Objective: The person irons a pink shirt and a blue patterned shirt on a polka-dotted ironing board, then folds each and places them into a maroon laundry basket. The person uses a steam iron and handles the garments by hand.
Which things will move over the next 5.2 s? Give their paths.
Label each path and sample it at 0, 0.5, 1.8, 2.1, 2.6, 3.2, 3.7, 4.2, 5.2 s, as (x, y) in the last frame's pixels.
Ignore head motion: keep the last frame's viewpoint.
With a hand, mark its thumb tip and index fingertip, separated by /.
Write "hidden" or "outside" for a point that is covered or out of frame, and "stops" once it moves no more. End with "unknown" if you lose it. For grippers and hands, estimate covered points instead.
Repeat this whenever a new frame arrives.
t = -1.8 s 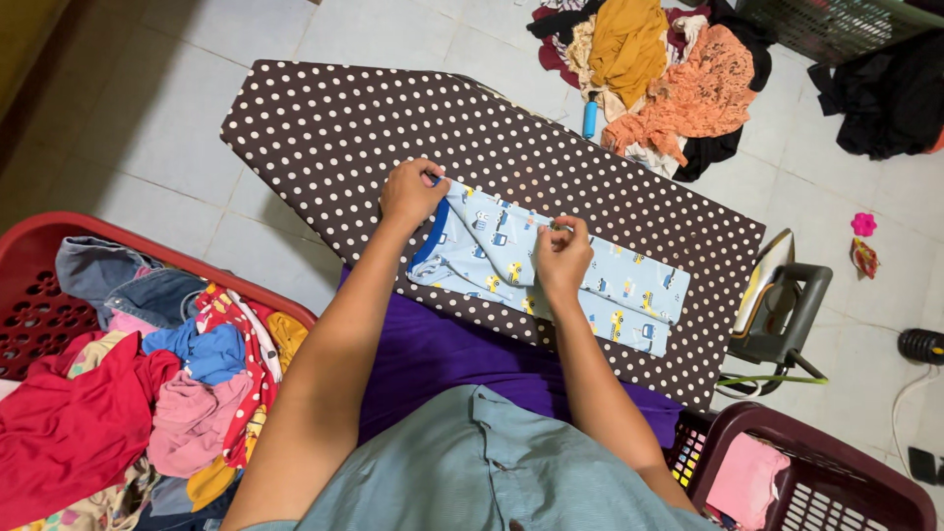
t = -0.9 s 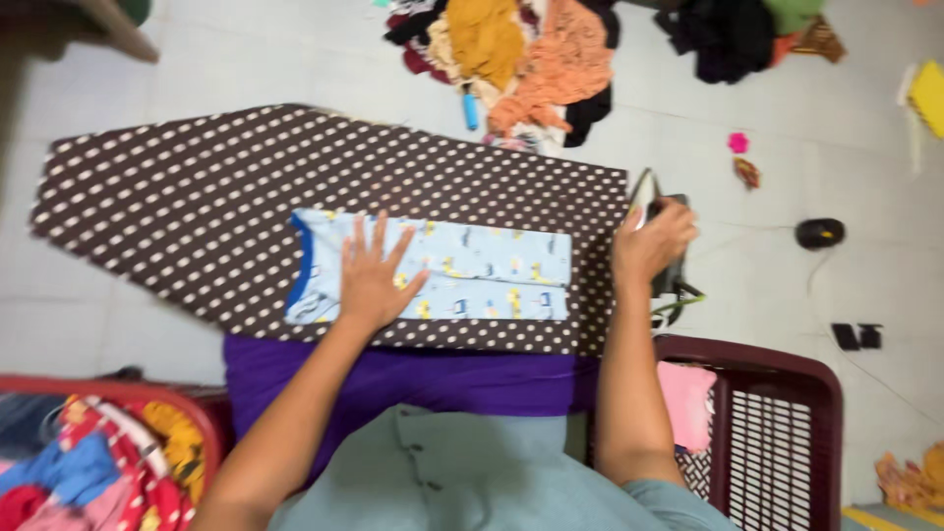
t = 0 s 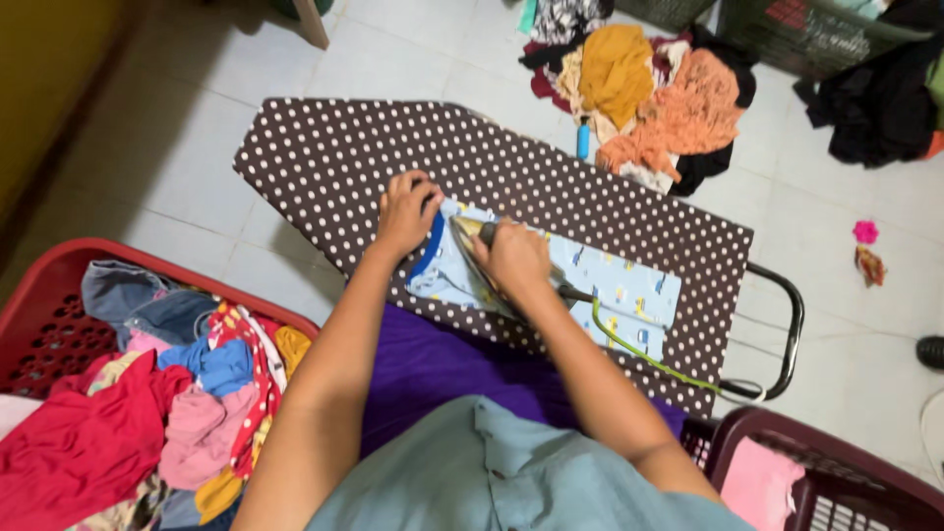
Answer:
light blue patterned shirt: (546, 280) (546, 280) (540, 265) (535, 266) (519, 260) (493, 258) (498, 264) stops
gray and yellow steam iron: (504, 270) (517, 273) (740, 298) (740, 298) (740, 298) (740, 298) (740, 298) (735, 291) (622, 313)
left hand: (440, 200)/(436, 198) (443, 188)/(448, 185) (592, 306)/(603, 291) (598, 310)/(600, 294) (511, 250)/(514, 242) (449, 248)/(444, 233) (476, 253)/(483, 220) (496, 263)/(486, 223) (458, 272)/(455, 260)
right hand: (472, 236)/(503, 236) (498, 245)/(532, 250) (642, 304)/(658, 315) (629, 292)/(648, 304) (547, 298)/(564, 271) (544, 286)/(554, 299) (533, 261)/(540, 232) (712, 269)/(760, 264) (585, 301)/(615, 303)

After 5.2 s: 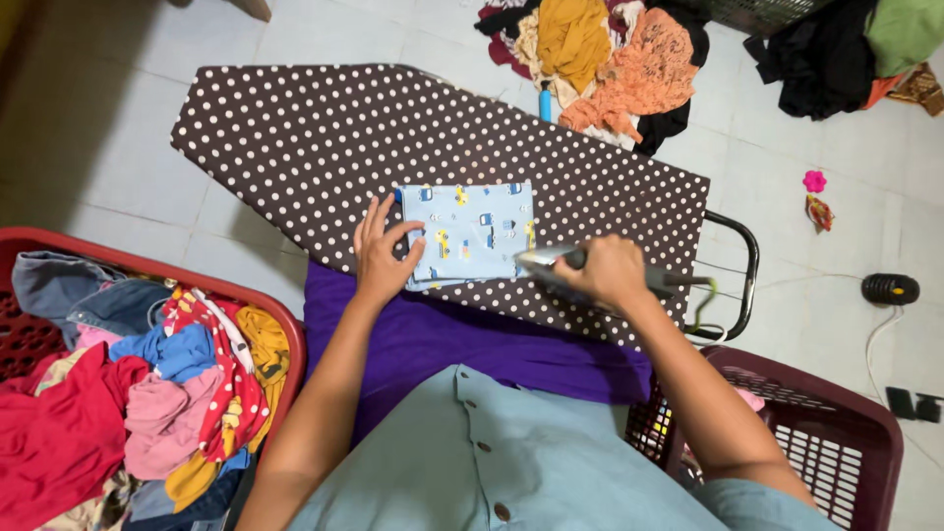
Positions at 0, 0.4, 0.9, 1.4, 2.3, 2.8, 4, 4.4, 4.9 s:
light blue patterned shirt: (466, 233) (466, 233) (466, 233) (463, 238) (482, 225) (482, 223) (484, 216) stops
gray and yellow steam iron: (590, 274) (483, 218) (581, 219) (635, 248) (635, 248) (586, 234) (570, 246) (490, 271) (526, 289)
left hand: (424, 244)/(420, 231) (425, 262)/(411, 259) (423, 263)/(410, 261) (434, 232)/(443, 233) (441, 257)/(441, 255) (440, 264)/(439, 269) (437, 274)/(440, 272) (381, 257)/(396, 270) (421, 269)/(420, 267)
right hand: (554, 266)/(585, 267) (440, 214)/(476, 208) (544, 199)/(574, 202) (505, 241)/(529, 242) (577, 242)/(602, 233) (561, 195)/(595, 203) (543, 221)/(564, 219) (444, 264)/(471, 257) (489, 285)/(514, 275)

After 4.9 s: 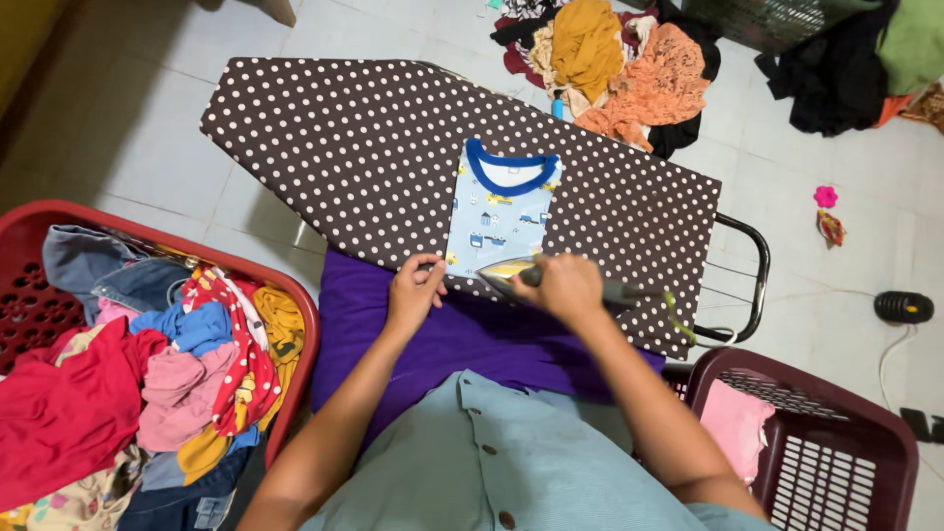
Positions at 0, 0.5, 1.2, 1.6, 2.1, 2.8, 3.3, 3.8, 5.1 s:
light blue patterned shirt: (501, 214) (501, 214) (497, 234) (505, 226) (507, 237) (722, 415) (853, 474) (793, 443) (828, 476)
gray and yellow steam iron: (549, 285) (581, 259) (757, 253) (728, 245) (774, 268) stops
left hand: (443, 268)/(442, 266) (452, 278)/(451, 280) (461, 261)/(432, 267) (464, 259)/(441, 263) (482, 258)/(477, 249) (659, 413)/(664, 375) (791, 427)/(812, 407) (737, 400)/(768, 389) (732, 444)/(756, 420)
right hand: (513, 281)/(536, 272) (551, 224)/(587, 227) (773, 224)/(800, 236) (739, 215)/(762, 225) (608, 282)/(604, 287) (695, 440)/(695, 399) (805, 483)/(829, 476) (740, 449)/(758, 444) (732, 452)/(740, 438)

